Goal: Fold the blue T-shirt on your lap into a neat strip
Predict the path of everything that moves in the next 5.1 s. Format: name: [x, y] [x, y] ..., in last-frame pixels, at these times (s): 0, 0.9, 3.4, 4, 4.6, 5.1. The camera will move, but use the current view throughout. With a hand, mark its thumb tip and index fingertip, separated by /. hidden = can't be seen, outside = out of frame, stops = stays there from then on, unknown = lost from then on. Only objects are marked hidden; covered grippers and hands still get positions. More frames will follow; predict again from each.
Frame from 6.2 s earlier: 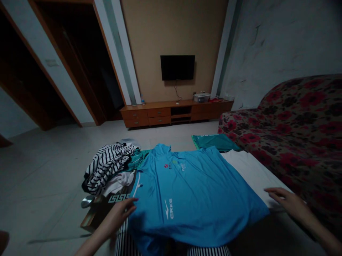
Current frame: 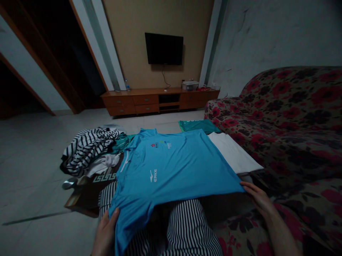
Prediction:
blue T-shirt: [176, 169] [180, 171] [170, 166] [172, 164] [169, 166] [172, 166]
right hand: [244, 188]/[240, 184] [247, 198]/[240, 189] [208, 143]/[206, 140] [209, 139]/[208, 140] [206, 140]/[205, 140] [210, 142]/[210, 143]

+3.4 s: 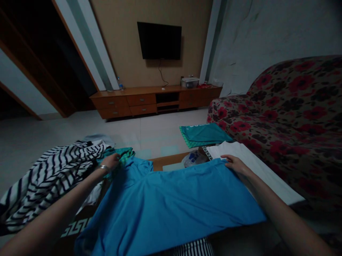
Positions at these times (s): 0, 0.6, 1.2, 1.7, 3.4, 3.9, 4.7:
blue T-shirt: [174, 204] [177, 203] [173, 204] [178, 207] [188, 209] outside outside
left hand: [122, 160]/[125, 159] [148, 174]/[150, 174] [140, 187]/[140, 185] [141, 191]/[140, 193] [106, 196]/[104, 192] outside [110, 220]/[106, 222]
right hand: [225, 164]/[221, 157] [228, 161]/[225, 160] [221, 158]/[219, 157] [228, 163]/[227, 162] [310, 171]/[301, 163] outside [248, 192]/[245, 191]

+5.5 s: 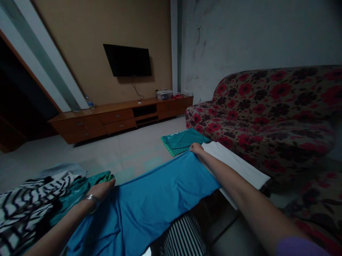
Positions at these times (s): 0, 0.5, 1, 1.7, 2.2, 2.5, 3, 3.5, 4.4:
blue T-shirt: [152, 199] [156, 198] [153, 199] [156, 206] [157, 204] [158, 208] [161, 201] [161, 202] [151, 231]
left hand: [113, 187]/[113, 188] [119, 186]/[124, 179] outside/[125, 252] outside outside outside [149, 192]/[144, 184] [144, 192]/[136, 184] outside
right hand: [190, 151]/[190, 150] [192, 147]/[193, 147] [213, 177]/[217, 177] [218, 180]/[222, 181] [216, 176]/[221, 178] [221, 177]/[221, 175] [179, 167]/[177, 161] [182, 163]/[181, 157] outside

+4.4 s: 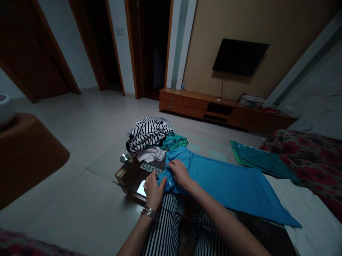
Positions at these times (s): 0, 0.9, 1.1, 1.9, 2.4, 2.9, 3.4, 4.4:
blue T-shirt: [222, 183] [217, 183] [216, 183] [217, 182] [221, 181] [214, 179] [211, 181] [209, 180]
left hand: [164, 178]/[158, 172] [169, 188]/[166, 174] [163, 188]/[160, 175] [165, 177]/[162, 164] [165, 183]/[169, 174] [156, 172]/[160, 167] [156, 173]/[160, 169] [153, 176]/[158, 172]
right hand: [171, 170]/[167, 167] [176, 172]/[176, 172] [171, 164]/[170, 164] [173, 156]/[170, 155] [169, 157]/[167, 154] [175, 134]/[174, 132] [171, 162]/[169, 158] [174, 141]/[174, 140]

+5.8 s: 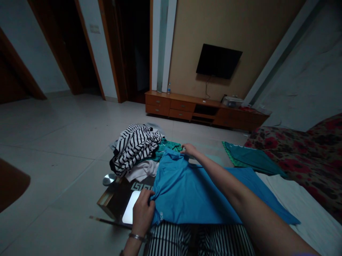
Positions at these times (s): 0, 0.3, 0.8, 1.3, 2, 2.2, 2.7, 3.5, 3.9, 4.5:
left hand: [150, 201]/[155, 196] [150, 201]/[155, 196] [154, 206]/[157, 204] [155, 212]/[159, 210] [143, 201]/[143, 202] [146, 200]/[145, 200] [150, 213]/[152, 211] [143, 203]/[142, 199] [152, 191]/[149, 184] [150, 178]/[152, 182]
right hand: [181, 153]/[180, 149] [176, 158]/[172, 153] [170, 148]/[168, 147] [167, 149]/[166, 148] [168, 144]/[168, 141] [164, 146]/[163, 143] [156, 183]/[147, 188] [152, 182]/[145, 182] [159, 185]/[154, 184] [158, 190]/[158, 178]

